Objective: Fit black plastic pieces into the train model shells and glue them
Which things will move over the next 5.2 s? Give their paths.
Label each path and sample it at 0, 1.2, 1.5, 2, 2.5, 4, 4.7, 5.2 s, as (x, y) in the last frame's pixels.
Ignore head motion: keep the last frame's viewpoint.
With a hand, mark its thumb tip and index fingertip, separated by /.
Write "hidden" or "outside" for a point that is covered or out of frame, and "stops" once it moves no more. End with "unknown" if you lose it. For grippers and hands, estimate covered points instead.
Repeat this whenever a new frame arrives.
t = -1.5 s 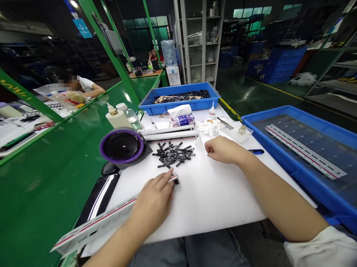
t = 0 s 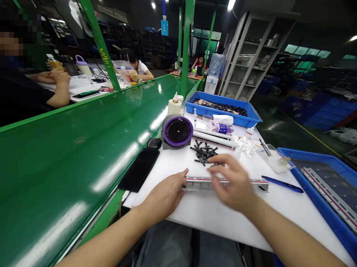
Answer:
white train shell with red stripe: (225, 184) (216, 180) (223, 180) (227, 182) (228, 182) (227, 182) (225, 182) (222, 180)
small white glue bottle with needle tip: (237, 153) (235, 153) (230, 154) (215, 178) (212, 177) (214, 175) (274, 140) (245, 156)
left hand: (181, 189)/(188, 181) (188, 186)/(181, 185) (191, 186)/(185, 184) (192, 187)/(189, 181) (192, 188)/(188, 183) (192, 186)/(188, 182) (193, 186)/(187, 185) (192, 186)/(187, 182)
right hand: (214, 174)/(207, 172) (239, 152)/(233, 142) (230, 154)/(220, 155) (203, 175)/(199, 179) (202, 175)/(199, 179) (204, 173)/(202, 179) (274, 139)/(266, 135) (244, 157)/(245, 153)

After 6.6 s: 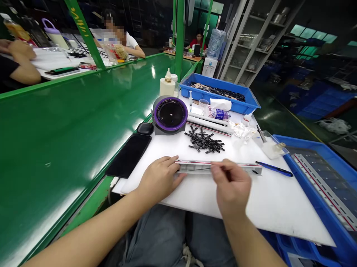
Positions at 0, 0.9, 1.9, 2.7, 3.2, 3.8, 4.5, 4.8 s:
white train shell with red stripe: (216, 168) (218, 168) (216, 168) (209, 169) (201, 137) (185, 175) (194, 169) (194, 169)
thin metal applicator stick: (202, 169) (277, 146) hidden (282, 144) stops
left hand: (184, 173)/(179, 169) (184, 172)/(179, 170) (184, 171)/(178, 169) (178, 170)/(173, 170) (198, 162)/(183, 124) (187, 183)/(206, 168) (217, 142)/(220, 133) (220, 142)/(219, 142)
right hand: (216, 167)/(215, 167) (300, 143)/(304, 148) (259, 158)/(258, 147) (232, 177)/(228, 162) (219, 181)/(217, 165) (222, 142)/(219, 142) (222, 143)/(218, 144) (227, 143)/(224, 140)

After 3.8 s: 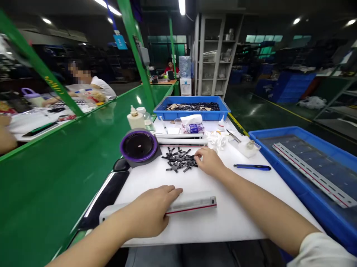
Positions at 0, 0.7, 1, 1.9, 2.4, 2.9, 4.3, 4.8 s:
white train shell with red stripe: (161, 207) (170, 197) (170, 197) (170, 197) (170, 197) (170, 197) (170, 198) (133, 214)
small black plastic piece: (195, 157) (190, 159) (190, 158) (199, 159) (191, 156) (200, 162) (196, 160) (187, 184)
left hand: (161, 216)/(182, 192) (185, 162)/(188, 152) (187, 163)/(188, 161) (186, 161)/(185, 160) (191, 154)/(185, 155) (200, 166)/(199, 166) (195, 203)/(199, 186) (166, 199)/(167, 181)
right hand: (196, 158)/(194, 159) (195, 160)/(192, 162) (193, 161)/(190, 159) (200, 162)/(199, 163) (195, 159)/(193, 157) (202, 159)/(204, 161) (197, 157)/(196, 159) (193, 185)/(190, 188)

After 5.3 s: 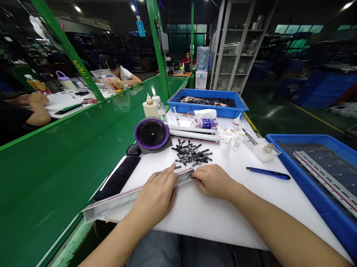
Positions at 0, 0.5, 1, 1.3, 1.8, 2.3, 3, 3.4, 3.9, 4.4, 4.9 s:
small white glue bottle with needle tip: (225, 149) (225, 149) (226, 146) (226, 139) (231, 144) (219, 162) (216, 161) (216, 161) (217, 160) (238, 138) (224, 146)
left hand: (173, 186)/(179, 179) (186, 181)/(192, 177) (188, 180)/(193, 177) (191, 179)/(193, 178) stops
right hand: (197, 179)/(194, 181) (205, 171)/(203, 175) (222, 151)/(225, 138) (222, 142)/(224, 131) (232, 137)/(222, 144) (209, 157)/(209, 166) (206, 157)/(206, 167) (206, 157)/(206, 166) (207, 157)/(207, 165) (240, 135)/(233, 140) (219, 148)/(219, 143)

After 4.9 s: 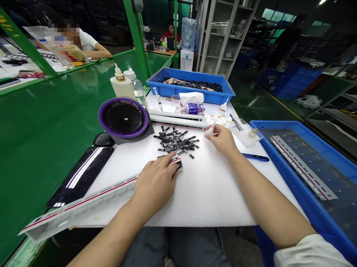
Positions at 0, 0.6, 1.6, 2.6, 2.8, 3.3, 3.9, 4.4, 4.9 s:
white train shell with red stripe: (109, 199) (110, 197) (109, 199) (112, 199) (112, 198) (108, 198) (109, 191) (109, 191) (133, 190)
thin metal applicator stick: (257, 131) hidden (190, 159) (268, 129) (266, 129) (257, 129) stops
small black plastic piece: (191, 156) (191, 156) (191, 156) (191, 156) (191, 156) (191, 156) (192, 153) (192, 154) (202, 142)
left hand: (175, 170)/(178, 168) (176, 169)/(177, 166) (175, 168)/(179, 168) (176, 168)/(178, 166) (176, 167)/(178, 166) (177, 167)/(178, 165) (174, 162)/(178, 162) (175, 163)/(179, 163) (191, 173)/(193, 167)

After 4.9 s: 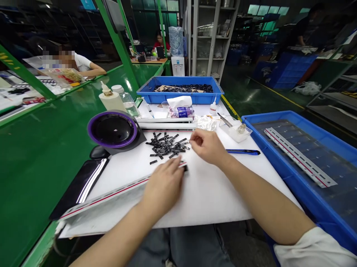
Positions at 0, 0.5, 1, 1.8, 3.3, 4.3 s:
white train shell with red stripe: (126, 197) (167, 181) (169, 184) (171, 180) (173, 172) (176, 172)
small white glue bottle with needle tip: (196, 136) (196, 136) (196, 136) (196, 136) (155, 139) (151, 150)
small black plastic piece: (189, 143) (190, 135) (118, 206) hidden hidden hidden
left hand: (181, 174)/(184, 168) (130, 211)/(142, 190) (121, 204)/(119, 182) (120, 204)/(124, 199) (132, 186)/(126, 189) (139, 187)/(131, 188)
right hand: (193, 144)/(192, 146) (197, 137)/(195, 141) (126, 207)/(119, 213) (144, 179)/(134, 180) (148, 140)/(147, 139) (143, 139)/(139, 155)

